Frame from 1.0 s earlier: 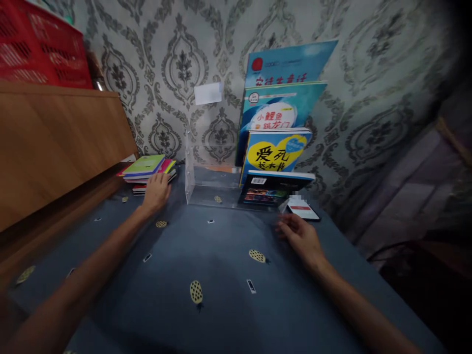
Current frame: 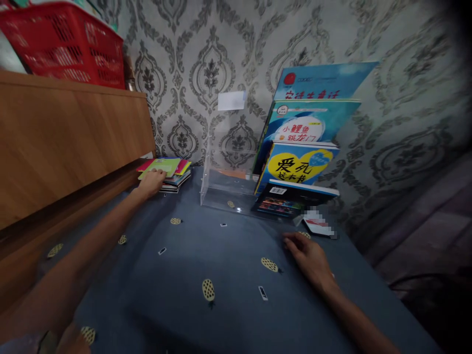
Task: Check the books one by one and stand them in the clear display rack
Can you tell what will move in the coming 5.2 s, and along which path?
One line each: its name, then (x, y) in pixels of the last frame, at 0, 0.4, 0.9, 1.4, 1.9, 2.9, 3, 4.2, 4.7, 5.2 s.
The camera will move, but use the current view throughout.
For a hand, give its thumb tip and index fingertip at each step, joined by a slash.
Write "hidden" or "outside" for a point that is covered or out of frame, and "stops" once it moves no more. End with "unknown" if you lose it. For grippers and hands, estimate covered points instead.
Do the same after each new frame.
green paperback with a girl on the front cover: (160, 168) (166, 206) (179, 234) (219, 267) (218, 270) (206, 254) (205, 252) (207, 250) (202, 249) (200, 252)
left hand: (160, 179)/(165, 179) (165, 228)/(172, 226) (177, 231)/(176, 219) (214, 263)/(211, 241) (214, 232)/(218, 226) (229, 310)/(225, 293) (216, 285)/(215, 276) (226, 265)/(219, 269) (215, 278)/(216, 268) (171, 249)/(180, 240)
right hand: (284, 239)/(280, 237) (284, 241)/(278, 238) (283, 243)/(275, 239) (251, 254)/(242, 247) (238, 251)/(232, 237) (247, 249)/(239, 242) (244, 251)/(235, 245) (262, 246)/(251, 241) unknown

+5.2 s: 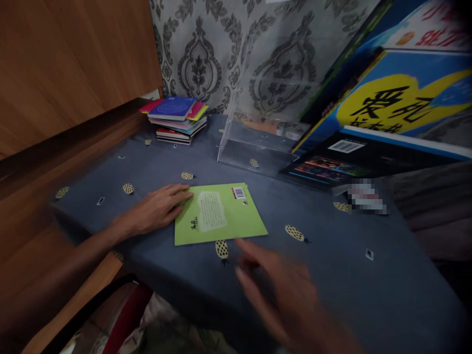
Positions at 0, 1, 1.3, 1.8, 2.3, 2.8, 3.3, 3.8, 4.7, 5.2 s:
green paperback with a girl on the front cover: (218, 211) (221, 205) (222, 206) (224, 203) (225, 205) (226, 205) (227, 203) (226, 204) (223, 205) (222, 202)
left hand: (183, 205)/(194, 196) (203, 237)/(214, 231) (203, 238)/(214, 232) (223, 258)/(222, 223) (242, 222)/(236, 218) (250, 222)/(244, 220) (251, 218)/(242, 220) (252, 219)/(243, 220) (247, 223)/(245, 224) (196, 214)/(201, 208)
right hand: (242, 276)/(230, 249) (230, 234)/(219, 230) (224, 246)/(215, 234) (217, 239)/(218, 238) (217, 251)/(218, 259) (285, 208)/(269, 201) (281, 212)/(267, 207) (280, 207)/(265, 206) (265, 231)/(261, 222) (262, 207)/(254, 207)

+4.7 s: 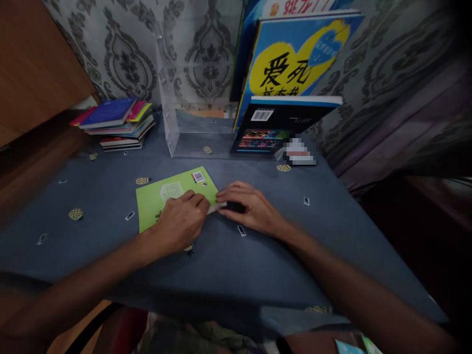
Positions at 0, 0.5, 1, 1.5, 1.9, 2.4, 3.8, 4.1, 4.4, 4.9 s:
green paperback with a girl on the front cover: (177, 200) (177, 197) (173, 193) (172, 191) (172, 191) (176, 195) (194, 196) (192, 202) (192, 204) (191, 206)
left hand: (203, 209)/(204, 211) (150, 217)/(159, 209) (165, 232)/(175, 219) (159, 224)/(172, 219) (160, 223)/(171, 219) (165, 192)/(164, 179) (160, 194)/(176, 193) (165, 193)/(176, 189) (186, 180)/(194, 175) (200, 173)/(211, 169)
right hand: (218, 211)/(214, 204) (216, 190)/(211, 192) (202, 192)/(196, 196) (185, 219)/(171, 219) (177, 226)/(169, 224) (177, 228)/(174, 229) (216, 187)/(210, 179) (209, 202)/(205, 191) stops

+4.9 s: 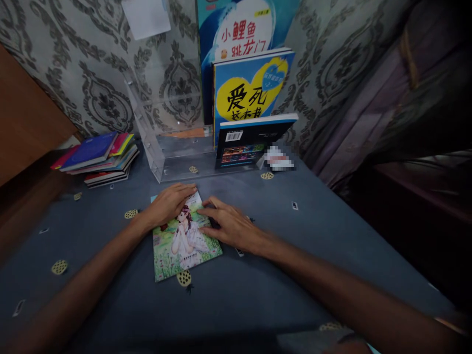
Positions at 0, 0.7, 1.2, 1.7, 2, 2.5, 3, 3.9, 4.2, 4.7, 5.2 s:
green paperback with a girl on the front cover: (184, 234) (182, 225) (183, 226) (185, 225) (184, 224) (183, 226) stops
left hand: (188, 197)/(199, 191) (204, 254)/(219, 248) (203, 260)/(206, 250) (202, 258)/(204, 257) (200, 261)/(206, 253) (180, 234)/(185, 225) (154, 211)/(158, 206) (175, 200)/(181, 196) (185, 195)/(193, 190) (186, 195)/(197, 188) (182, 203)/(201, 194)
right hand: (201, 230)/(195, 218) (210, 211)/(197, 208) (212, 228)/(200, 232) (213, 237)/(204, 235) (211, 251)/(202, 239) (210, 254)/(200, 238) stops

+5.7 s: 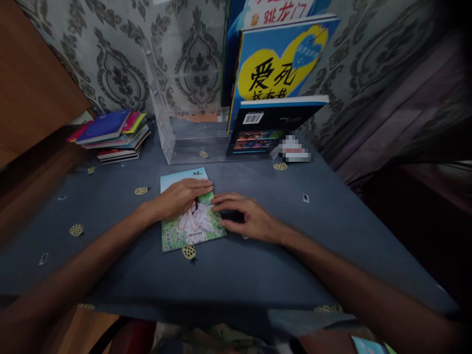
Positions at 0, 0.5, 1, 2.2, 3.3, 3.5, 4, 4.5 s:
green paperback with a girl on the front cover: (190, 207) (189, 207) (188, 206) (190, 210) (186, 250) (187, 268) (186, 311) outside
left hand: (193, 196)/(215, 190) (195, 240)/(231, 235) (169, 200)/(177, 186) (166, 199)/(174, 185) (171, 220)/(181, 202) (172, 233)/(183, 212) (167, 267)/(181, 239) (143, 299)/(173, 282)
right hand: (218, 221)/(209, 214) (227, 199)/(217, 196) (185, 247)/(173, 239) (185, 192)/(191, 173) (209, 230)/(205, 203) (214, 252)/(207, 217) (232, 332)/(210, 281) (230, 338)/(207, 311)

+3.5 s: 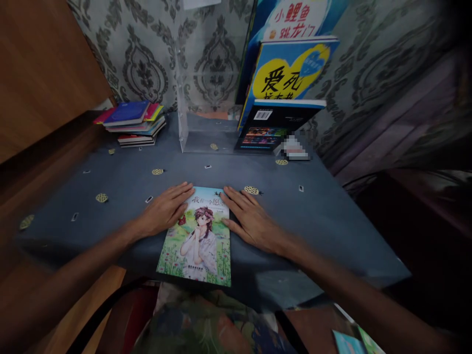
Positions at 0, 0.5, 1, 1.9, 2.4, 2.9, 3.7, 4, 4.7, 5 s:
green paperback with a girl on the front cover: (198, 233) (197, 263) (192, 289) (205, 195) stops
left hand: (187, 204)/(196, 190) (184, 229)/(194, 210) (165, 247)/(190, 236) (186, 208)/(184, 201) (203, 193)/(203, 179) (207, 181)/(206, 169) (221, 182)/(228, 175) (225, 198)/(236, 191) (207, 186)/(219, 180) (198, 179)/(203, 169)
right hand: (222, 221)/(217, 196) (232, 285)/(220, 238) (233, 278)/(215, 260) (228, 210)/(228, 204) (211, 195)/(203, 183) (216, 180)/(212, 168) (230, 171)/(222, 159) (228, 173)/(221, 163) (221, 184)/(217, 169) (214, 204)/(209, 182)

